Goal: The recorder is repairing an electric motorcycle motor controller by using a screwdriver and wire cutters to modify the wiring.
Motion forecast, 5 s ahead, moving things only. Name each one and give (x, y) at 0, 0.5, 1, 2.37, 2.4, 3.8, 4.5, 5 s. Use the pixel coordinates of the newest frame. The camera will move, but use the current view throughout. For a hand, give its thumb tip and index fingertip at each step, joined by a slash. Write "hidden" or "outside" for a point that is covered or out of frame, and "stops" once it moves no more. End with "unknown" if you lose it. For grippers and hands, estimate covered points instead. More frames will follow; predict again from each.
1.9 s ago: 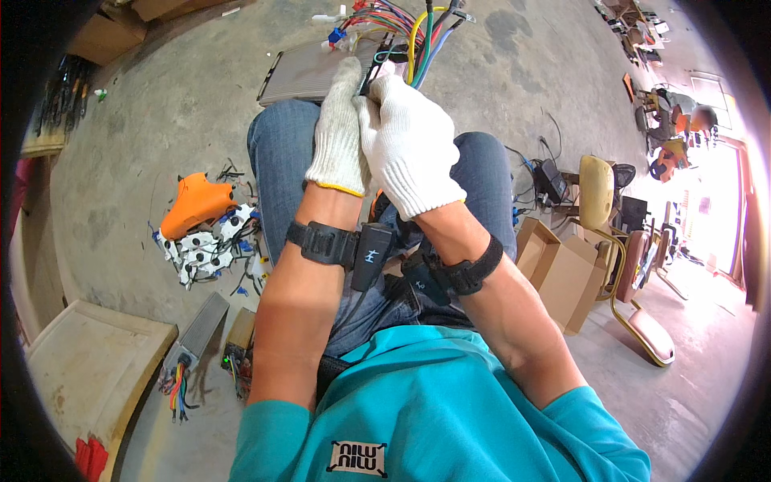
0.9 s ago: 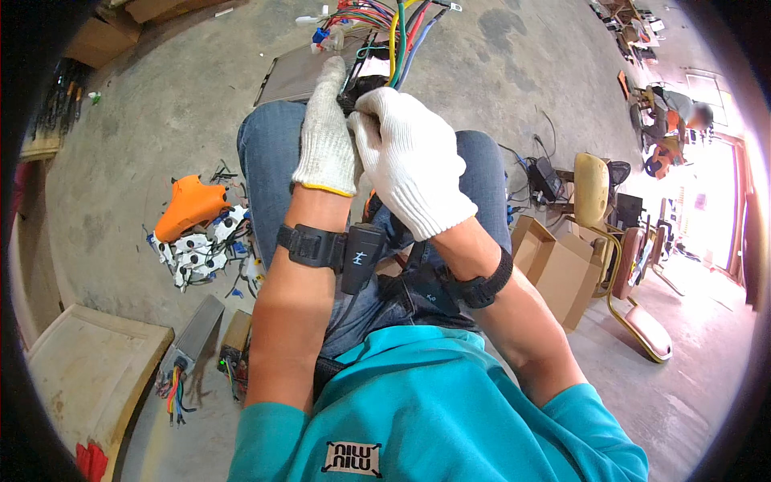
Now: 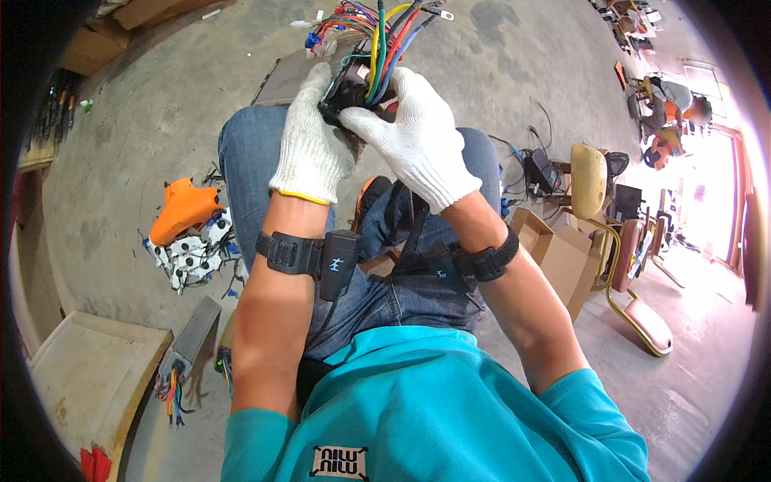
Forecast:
red and black screwdriver: (390, 108) (390, 108) (395, 113) (407, 146) (407, 146) (388, 140) (400, 145) (395, 142)
left hand: (318, 67)/(357, 66) (320, 67)/(359, 66) (316, 66)/(350, 69) (307, 61)/(343, 72) (308, 61)/(344, 73) stops
right hand: (351, 116)/(381, 94) (350, 113)/(382, 92) (357, 117)/(384, 85) (422, 205)/(423, 150) (419, 205)/(418, 151) (404, 211)/(400, 165) (408, 204)/(415, 152) (403, 206)/(409, 153)

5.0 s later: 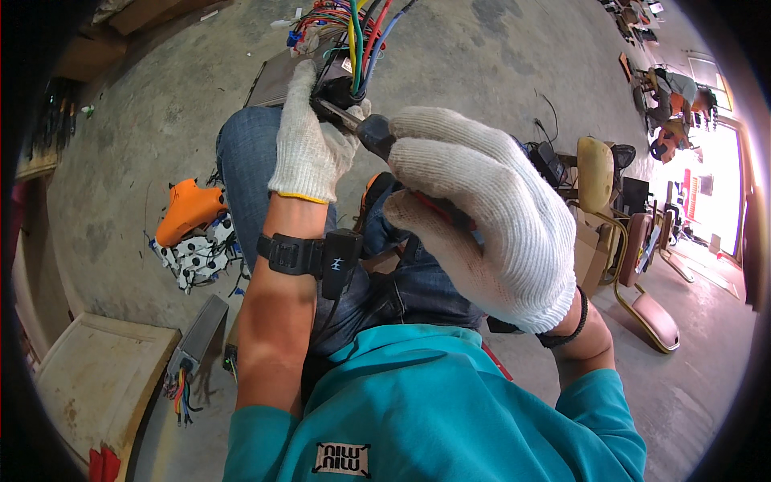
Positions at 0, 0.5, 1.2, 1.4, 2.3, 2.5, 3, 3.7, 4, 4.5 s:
red and black screwdriver: (388, 143) (382, 142) (384, 139) (382, 140) (418, 123) (421, 116) (423, 123) (423, 125) (424, 123) (414, 118)
right hand: (399, 207)/(401, 155) (396, 213)/(394, 161) (398, 206)/(398, 156) (397, 204)/(397, 154) (436, 155)/(469, 71) (437, 151)/(473, 65) (439, 151)/(489, 54) (429, 157)/(492, 54) (429, 165)/(483, 54) (446, 148)/(492, 55)

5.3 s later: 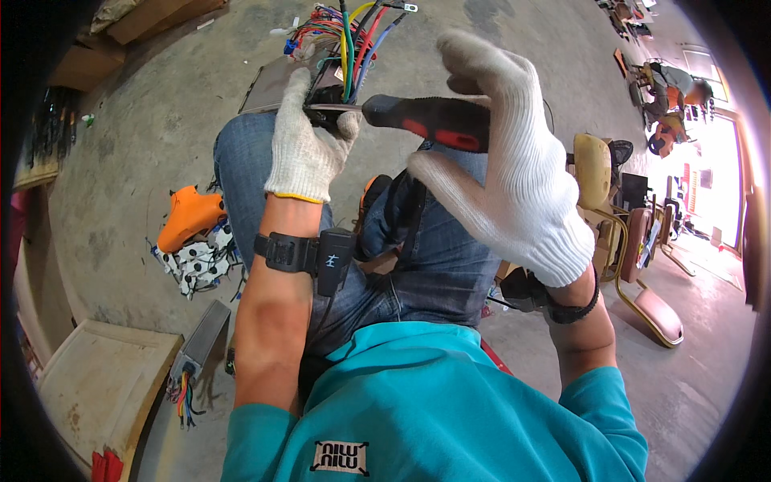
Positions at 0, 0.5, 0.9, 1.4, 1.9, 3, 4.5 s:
finned motor controller with black end cap and colored wires: (328, 93) (328, 93) (327, 94) (328, 94) (328, 95) (323, 102) (394, 132)
red and black screwdriver: (405, 116) (405, 112) (406, 118) (400, 127) (393, 143) (411, 130) (442, 107)
left hand: (303, 71)/(329, 72) (302, 70)/(330, 72) (299, 71)/(328, 74) (301, 71)/(327, 74) (299, 71)/(325, 74) (296, 68)/(323, 73) (343, 164)/(420, 190)
right hand: (433, 147)/(456, 47) (433, 141)/(473, 45) (423, 146)/(467, 52) (405, 156)/(422, 78) (403, 177)/(403, 120) (428, 141)/(438, 124) (445, 83)/(407, 77)

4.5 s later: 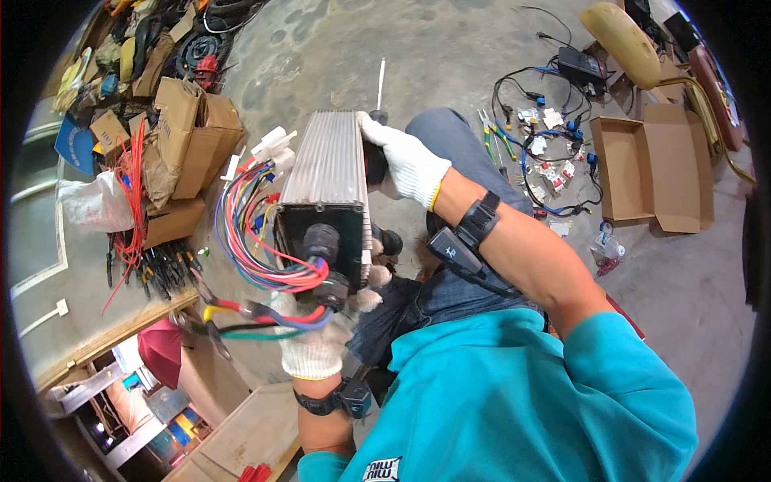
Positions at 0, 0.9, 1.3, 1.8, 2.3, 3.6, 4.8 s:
finned motor controller with black end cap and colored wires: (325, 193) (310, 188) (310, 202) (273, 208) (264, 220) (244, 365) (251, 406)
red and black screwdriver: (378, 127) (386, 155) (392, 149) (392, 124) (356, 149) (333, 261) (291, 242)
left hand: (269, 253)/(349, 224) (244, 257)/(249, 220) (243, 228)/(248, 211) (210, 277)/(220, 250) (213, 292)/(223, 263) (185, 440)/(177, 432) (183, 410)/(191, 400)
right hand: (357, 113)/(339, 130) (365, 138)/(355, 151) (372, 135)/(363, 145) (365, 131)/(357, 146) (329, 174)/(327, 177) (265, 230)/(285, 247) (259, 241)/(285, 256)

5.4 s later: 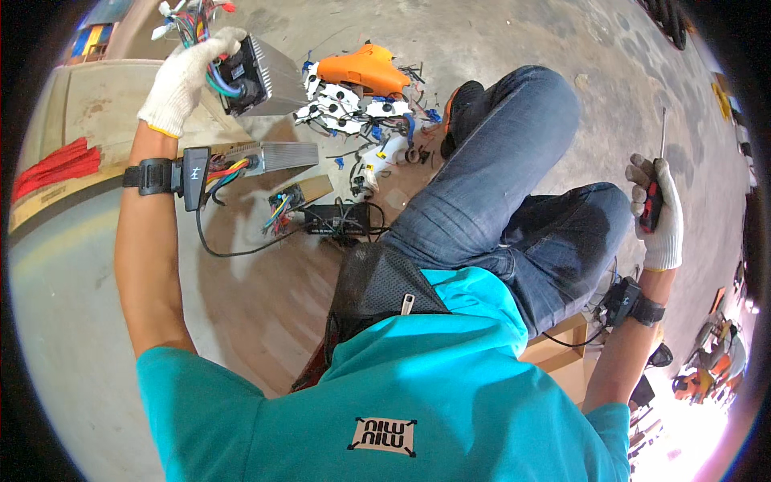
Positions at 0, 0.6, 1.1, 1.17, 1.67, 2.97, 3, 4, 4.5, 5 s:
finned motor controller with black end cap and colored wires: (259, 78) (266, 93) (254, 104) (252, 103) (220, 117) (191, 174) (193, 173) (222, 206) (229, 205) (246, 199)
red and black screwdriver: (655, 183) (659, 204) (662, 209) (663, 208) (659, 193) (653, 187) (653, 187) (659, 201) (663, 207) (669, 216)
left hand: (230, 39)/(242, 35) (243, 70)/(243, 78) (235, 88)/(231, 92) (232, 90)/(227, 93) (193, 107)/(187, 116) (160, 169)/(158, 177) (161, 171)/(159, 179) (194, 203)/(199, 205) (207, 196)/(210, 200) (227, 185)/(222, 189)
right hand: (662, 160)/(637, 158) (666, 181)/(644, 180) (665, 187)/(647, 186) (665, 185)/(648, 185) (665, 169)/(645, 172) (655, 166)/(639, 169) (656, 166)/(639, 169) (661, 179)/(644, 185) (666, 181)/(650, 185) (671, 191)/(654, 195)

